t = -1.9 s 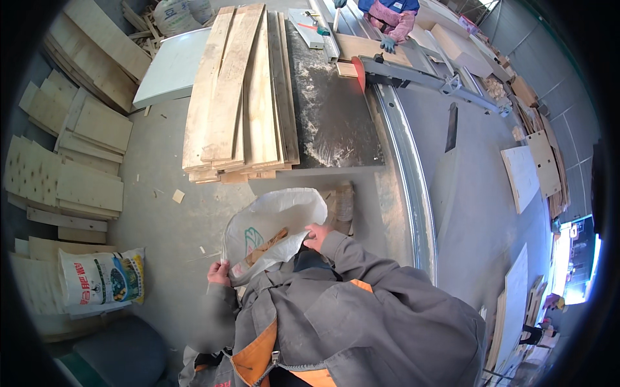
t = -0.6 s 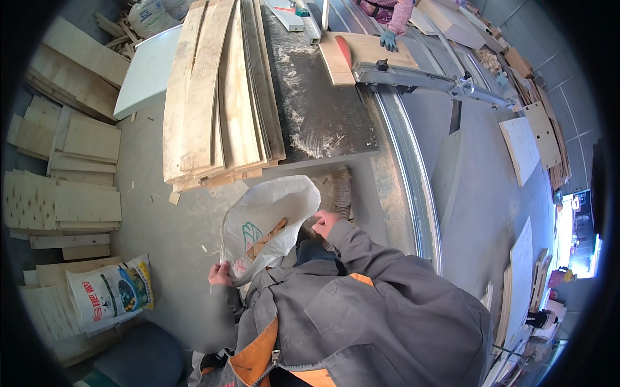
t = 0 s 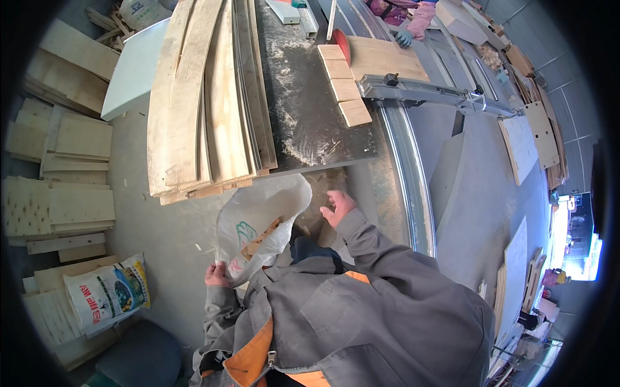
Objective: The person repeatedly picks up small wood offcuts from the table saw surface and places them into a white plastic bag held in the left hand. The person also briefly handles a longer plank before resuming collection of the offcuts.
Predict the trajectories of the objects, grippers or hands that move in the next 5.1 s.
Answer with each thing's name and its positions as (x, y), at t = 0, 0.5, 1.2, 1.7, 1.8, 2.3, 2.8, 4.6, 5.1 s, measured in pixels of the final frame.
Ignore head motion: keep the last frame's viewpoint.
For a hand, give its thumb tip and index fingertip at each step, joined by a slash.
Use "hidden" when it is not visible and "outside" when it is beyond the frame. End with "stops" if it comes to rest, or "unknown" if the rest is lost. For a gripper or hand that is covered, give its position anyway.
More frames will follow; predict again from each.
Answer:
white woven plastic bag: (260, 224) (262, 224) (265, 223) (267, 223) (258, 229) (262, 229) (266, 228) (260, 232) (254, 241)
stack of small wood offcuts: (355, 112) (353, 91) (337, 58) (228, 112) (184, 153) hidden hidden hidden hidden
stack of small wood offcuts: (335, 62) (335, 62) (335, 62) (335, 62) (335, 62) (335, 62) (335, 62) (297, 117) hidden
left hand: (220, 262)/(222, 263) (222, 260)/(224, 263) (228, 258)/(229, 259) (229, 255)/(232, 257) (229, 254)/(232, 256) (220, 264)/(223, 266) (228, 265)/(231, 268) (230, 270)/(233, 270) (221, 270)/(224, 269)
right hand: (324, 209)/(331, 192) (344, 130)/(370, 112) (337, 97)/(358, 85) (313, 165)/(324, 139) (297, 204)/(300, 172) (305, 183)/(312, 166) (308, 94)/(319, 73) (306, 130)/(312, 102) (285, 226)/(292, 197)

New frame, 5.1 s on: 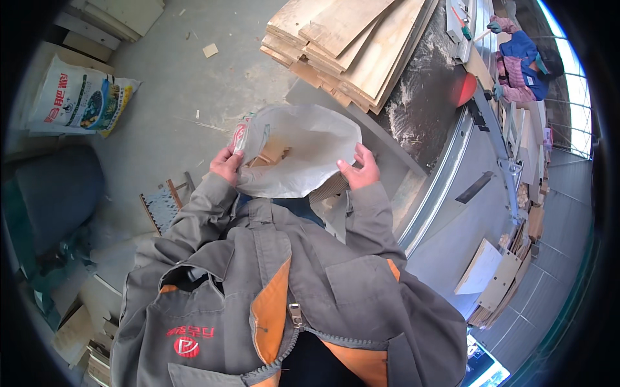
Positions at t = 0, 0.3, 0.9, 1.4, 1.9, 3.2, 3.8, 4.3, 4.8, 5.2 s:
white woven plastic bag: (295, 151) (292, 157) (295, 145) (294, 137) (293, 132) (288, 136) (290, 142) (300, 142) stops
stack of small wood offcuts: hidden hidden hidden (490, 101) (490, 101) (469, 121) (476, 106) (466, 93) (454, 91) (419, 121)
left hand: (239, 151)/(242, 152) (224, 155)/(227, 156) (223, 142)/(224, 145) (223, 138)/(225, 141) (225, 145)/(230, 140) (232, 147)/(231, 147) (242, 145)/(241, 145) (254, 141)/(252, 142) (251, 144)/(250, 145) (251, 148)/(251, 149)
right hand: (340, 163)/(360, 146) (320, 177)/(336, 167) (322, 186)/(327, 180) (336, 182)/(343, 175) (356, 178)/(362, 173) (434, 123)/(452, 126) (440, 110)/(458, 113) (414, 100)/(433, 96) (409, 98)/(427, 99) (397, 133)/(410, 126)

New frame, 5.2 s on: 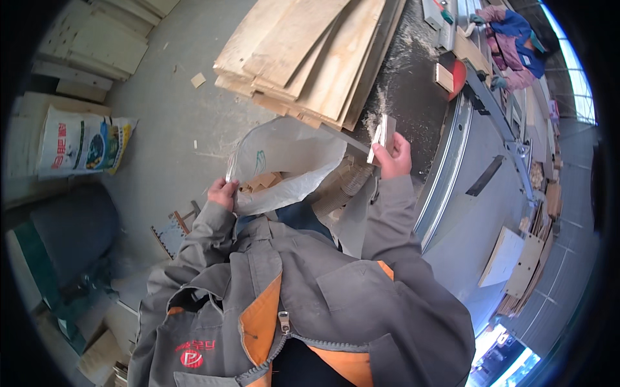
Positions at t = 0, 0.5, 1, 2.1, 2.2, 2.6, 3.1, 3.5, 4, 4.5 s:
white woven plastic bag: (283, 165) (274, 177) (265, 180) (268, 159) stops
stack of small wood offcuts: (382, 138) (246, 190) hidden hidden hidden hidden hidden hidden hidden hidden
left hand: (235, 181)/(236, 182) (217, 189)/(221, 187) (206, 189)/(210, 188) (209, 173)/(212, 179) (209, 173)/(213, 177) (211, 175)/(216, 180) (213, 177)/(216, 183) stops
right hand: (377, 145)/(393, 134) (280, 193)/(296, 172) (293, 205)/(302, 189) (318, 202)/(326, 190) (318, 202)/(326, 190) (320, 206)/(327, 194) (321, 209)/(328, 198) stops

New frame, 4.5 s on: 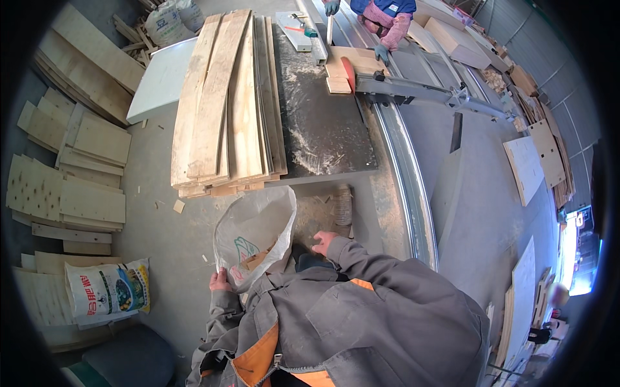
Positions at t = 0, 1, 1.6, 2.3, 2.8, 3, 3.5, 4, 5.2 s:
stack of small wood offcuts: (338, 85) (338, 85) (357, 144) (354, 127) (348, 108) (342, 114) (281, 228) hidden hidden
left hand: (221, 267)/(225, 271) (221, 265)/(226, 271) (224, 263)/(228, 266) (230, 257)/(235, 259) (233, 259)/(237, 262) (234, 256)/(238, 259) (234, 256)/(238, 258) (219, 274)/(225, 275) (214, 265)/(219, 267)
right hand: (314, 249)/(316, 238) (332, 219)/(341, 202) (349, 151)/(369, 134) (348, 130)/(363, 113) (343, 112)/(358, 100) (340, 118)/(353, 103) (286, 237)/(286, 209) (279, 254)/(277, 235) (303, 241)/(304, 226)

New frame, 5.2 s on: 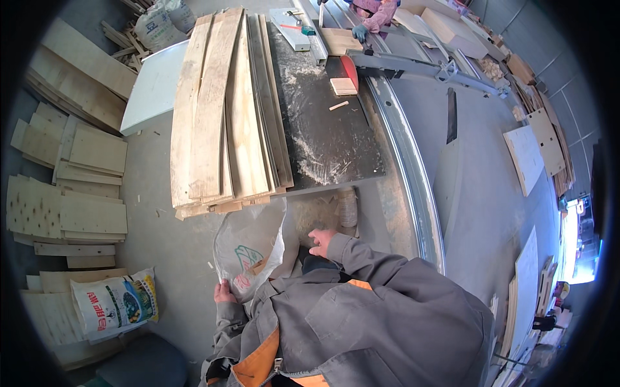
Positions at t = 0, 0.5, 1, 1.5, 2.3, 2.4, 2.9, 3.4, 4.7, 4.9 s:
white woven plastic bag: (251, 246) (252, 247) (253, 250) (254, 250) (254, 250) (255, 250) (256, 248) (259, 247) (264, 250) (264, 249)
stack of small wood offcuts: (343, 86) (343, 86) (343, 86) (343, 86) (343, 86) (343, 86) (343, 86) (373, 166) (341, 107) (335, 107)
left hand: (223, 280)/(228, 281) (225, 282)/(230, 285) (227, 285)/(232, 288) (227, 286)/(233, 288) (231, 286)/(235, 288) (231, 286)/(236, 288) (231, 284)/(236, 286) (234, 281)/(239, 286) (243, 278)/(247, 284) (244, 276)/(248, 281)
right hand: (312, 252)/(312, 235) (316, 255)/(315, 239) (318, 258)/(318, 242) (320, 260)/(320, 244) (322, 260)/(322, 245) (322, 260)/(322, 245) (332, 246)/(336, 230) (365, 180)/(386, 156) (342, 116)/(353, 91) (337, 115)/(348, 91)

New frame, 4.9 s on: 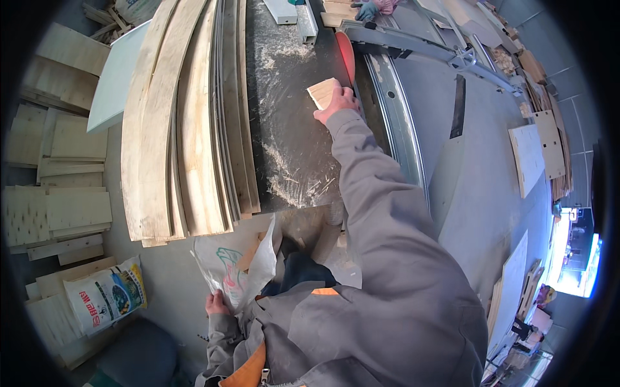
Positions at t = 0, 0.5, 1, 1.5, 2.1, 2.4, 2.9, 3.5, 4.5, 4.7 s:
white woven plastic bag: (236, 261) (241, 261) (233, 263) (238, 278) (231, 268) (230, 258) (230, 256) (225, 264) (239, 271) (235, 267)
stack of small wood offcuts: (325, 94) (270, 174) (180, 350) hidden hidden hidden hidden hidden hidden hidden
small square wood offcut: hidden hidden hidden hidden hidden (327, 50) (327, 50) (327, 50) (340, 70) (341, 77)
left hand: (216, 290)/(221, 295) (216, 290)/(223, 294) (212, 297)/(218, 294) (204, 311)/(209, 305) (191, 298)/(196, 293) (192, 296)/(198, 293) (193, 293)/(197, 292) (194, 296)/(201, 298) (210, 307)/(216, 307) (208, 303)/(213, 302)
right hand: (323, 112)/(341, 81) (320, 155)/(329, 117) (251, 288)/(250, 247) (268, 304)/(264, 284) (273, 293)/(272, 277) (286, 280)/(285, 265) (290, 272)/(290, 257) (308, 297)/(312, 283) (325, 79)/(317, 64) (321, 88)/(316, 75)

